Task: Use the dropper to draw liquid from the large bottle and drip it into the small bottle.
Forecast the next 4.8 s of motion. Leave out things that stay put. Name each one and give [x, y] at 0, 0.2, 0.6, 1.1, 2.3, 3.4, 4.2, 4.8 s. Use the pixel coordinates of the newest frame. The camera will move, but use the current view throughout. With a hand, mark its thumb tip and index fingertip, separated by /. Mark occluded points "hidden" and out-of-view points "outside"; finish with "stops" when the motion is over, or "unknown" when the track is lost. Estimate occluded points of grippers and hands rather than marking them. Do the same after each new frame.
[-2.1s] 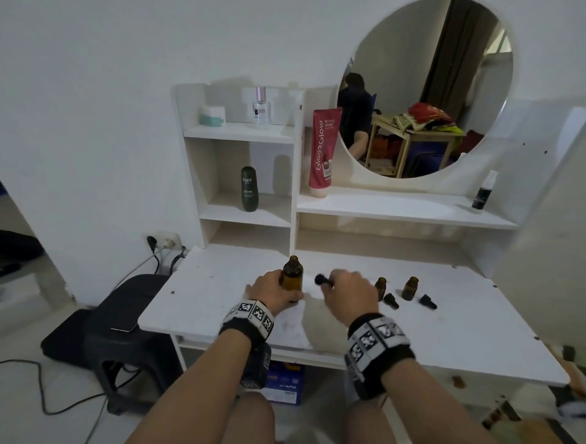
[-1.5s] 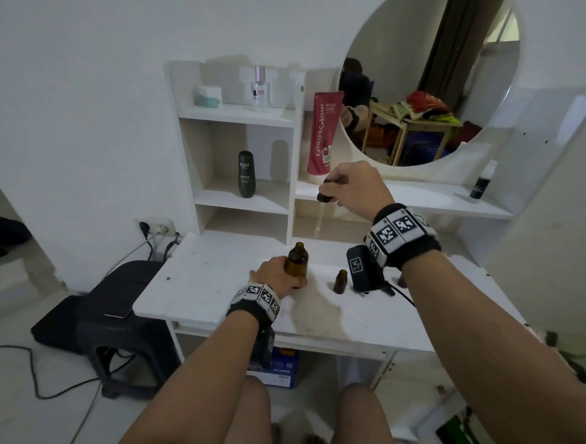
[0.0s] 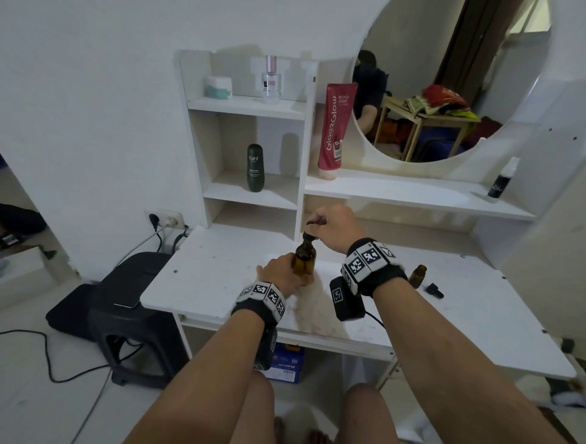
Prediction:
large glass dropper with black cap: [309, 235] [309, 235] [310, 231] [309, 236] [382, 216] [366, 232] [364, 235] [363, 236]
left hand: [311, 277]/[299, 272] [311, 277]/[300, 271] [310, 276]/[299, 270] [314, 278]/[301, 271] [356, 289]/[338, 272] [352, 285]/[344, 280] stops
right hand: [308, 228]/[309, 229] [309, 225]/[309, 228] [310, 221]/[310, 224] [313, 227]/[309, 231] [385, 203]/[383, 207] [367, 220]/[365, 226] [363, 224]/[361, 231] [365, 225]/[361, 230]

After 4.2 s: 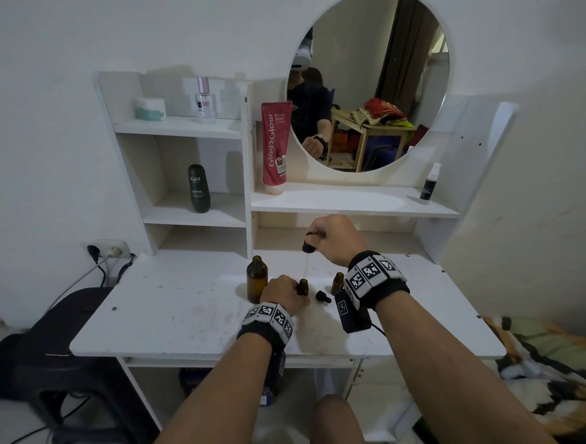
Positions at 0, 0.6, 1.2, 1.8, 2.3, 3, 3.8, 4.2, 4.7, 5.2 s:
large glass dropper with black cap: [309, 247] [308, 248] [295, 224] [258, 219] [256, 255] [256, 256] [257, 232] [288, 203] [317, 230] [308, 240]
left hand: [306, 297]/[299, 292] [307, 298]/[300, 293] [306, 306]/[291, 299] [266, 298]/[246, 279] [265, 293]/[259, 289] [262, 291]/[254, 289] [264, 294]/[253, 288] [285, 321]/[269, 314] [313, 299]/[299, 288] [306, 298]/[300, 297]
right hand: [309, 237]/[307, 244] [310, 237]/[307, 243] [298, 213]/[295, 213] [261, 207]/[257, 210] [255, 246]/[254, 251] [255, 247]/[253, 250] [263, 219]/[256, 225] [292, 192]/[288, 193] [321, 219]/[316, 222] [312, 229]/[307, 234]

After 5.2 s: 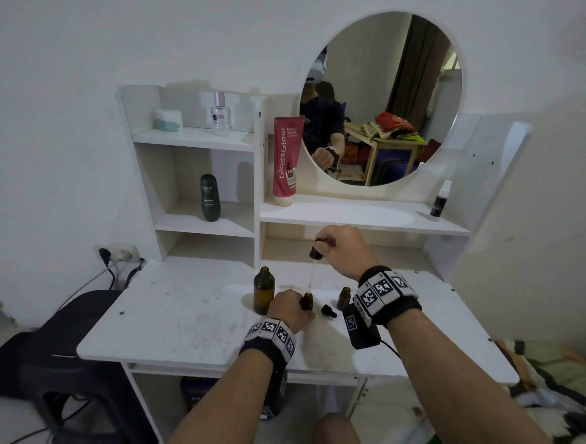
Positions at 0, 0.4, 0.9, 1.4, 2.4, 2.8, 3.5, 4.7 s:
large glass dropper with black cap: [316, 253] [315, 255] [316, 257] [316, 257] [319, 252] [323, 235] [270, 226] [267, 259]
left hand: [311, 312]/[305, 310] [311, 312]/[304, 308] [311, 312]/[304, 308] [310, 311]/[305, 308] [311, 308]/[305, 307] [317, 316]/[302, 307] [268, 294]/[264, 278] [270, 290]/[269, 280]
right hand: [320, 242]/[315, 247] [320, 245]/[315, 250] [324, 246]/[317, 251] [318, 247]/[315, 251] [324, 242]/[318, 247] [327, 225]/[323, 226] [273, 215]/[269, 214] [272, 248]/[268, 253]

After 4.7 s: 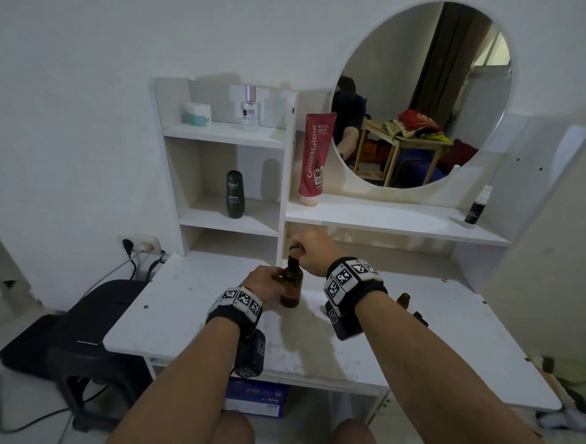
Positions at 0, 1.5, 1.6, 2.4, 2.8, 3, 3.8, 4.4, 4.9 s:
large glass dropper with black cap: [293, 261] [353, 242] [356, 248] [346, 255] stops
left hand: [294, 293]/[292, 282] [343, 316]/[325, 287] [344, 314]/[327, 289] [337, 308]/[329, 309] stops
right hand: [299, 250]/[294, 255] [361, 232]/[355, 234] [363, 237]/[357, 238] [354, 243]/[348, 245] [356, 245]/[349, 250] [353, 248]/[347, 251] [356, 250]/[350, 253] stops

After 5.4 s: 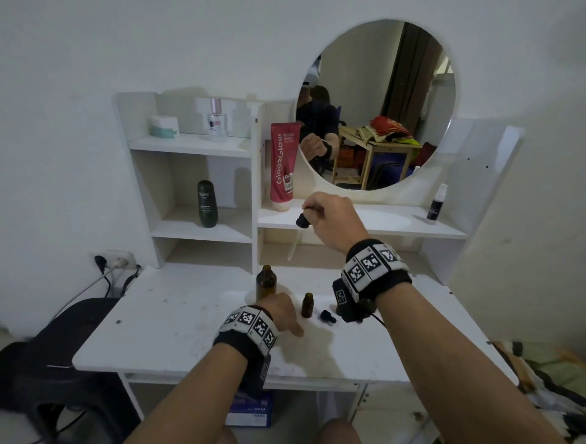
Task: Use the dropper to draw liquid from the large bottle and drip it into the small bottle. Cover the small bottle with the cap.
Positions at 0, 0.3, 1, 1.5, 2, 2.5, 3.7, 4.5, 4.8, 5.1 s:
large glass dropper with black cap: [302, 222] [277, 222] [267, 268] stops
small black dropper cap: [327, 317] [327, 317] [327, 317] [327, 317] [326, 295] [326, 272] [312, 290] [313, 289] [308, 286] [308, 286]
left hand: [302, 329]/[285, 324] [259, 309]/[243, 294] [264, 301]/[261, 284] [312, 316]/[301, 305] [309, 303]/[305, 297] [310, 296]/[302, 307] [312, 298]/[308, 302] [312, 303]/[309, 305] [310, 301]/[304, 305] [305, 300]/[298, 300]
right hand: [310, 211]/[303, 211] [283, 210]/[278, 211] [268, 257]/[269, 259] [322, 293]/[320, 288] [326, 308]/[323, 305] [327, 273]/[323, 269] [309, 290]/[312, 283] [313, 300]/[318, 290] [312, 298]/[311, 278] [322, 264]/[324, 248]

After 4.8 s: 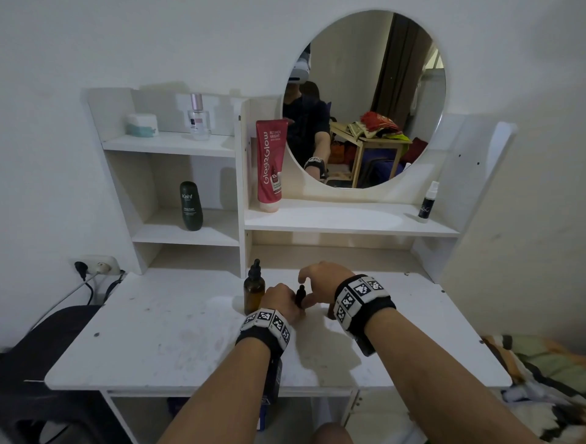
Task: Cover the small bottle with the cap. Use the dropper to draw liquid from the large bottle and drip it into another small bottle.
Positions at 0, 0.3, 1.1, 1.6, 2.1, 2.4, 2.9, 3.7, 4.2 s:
large glass dropper with black cap: [255, 269] [255, 269] [254, 271] [256, 272] [256, 271] [256, 272] [257, 272] [260, 248] [334, 237]
left hand: [301, 305]/[295, 309] [295, 304]/[288, 305] [265, 308]/[252, 284] [258, 305]/[250, 295] [259, 304]/[250, 294] [259, 304]/[250, 296] [258, 307]/[249, 296] [266, 308]/[254, 299] [278, 340]/[263, 333]
right hand: [302, 302]/[301, 282] [312, 267]/[314, 250] [258, 264]/[258, 265] [252, 264]/[258, 265] [255, 261]/[256, 264] [254, 264]/[260, 266] [256, 263]/[259, 266] [262, 237]/[263, 240] [340, 226]/[341, 228]

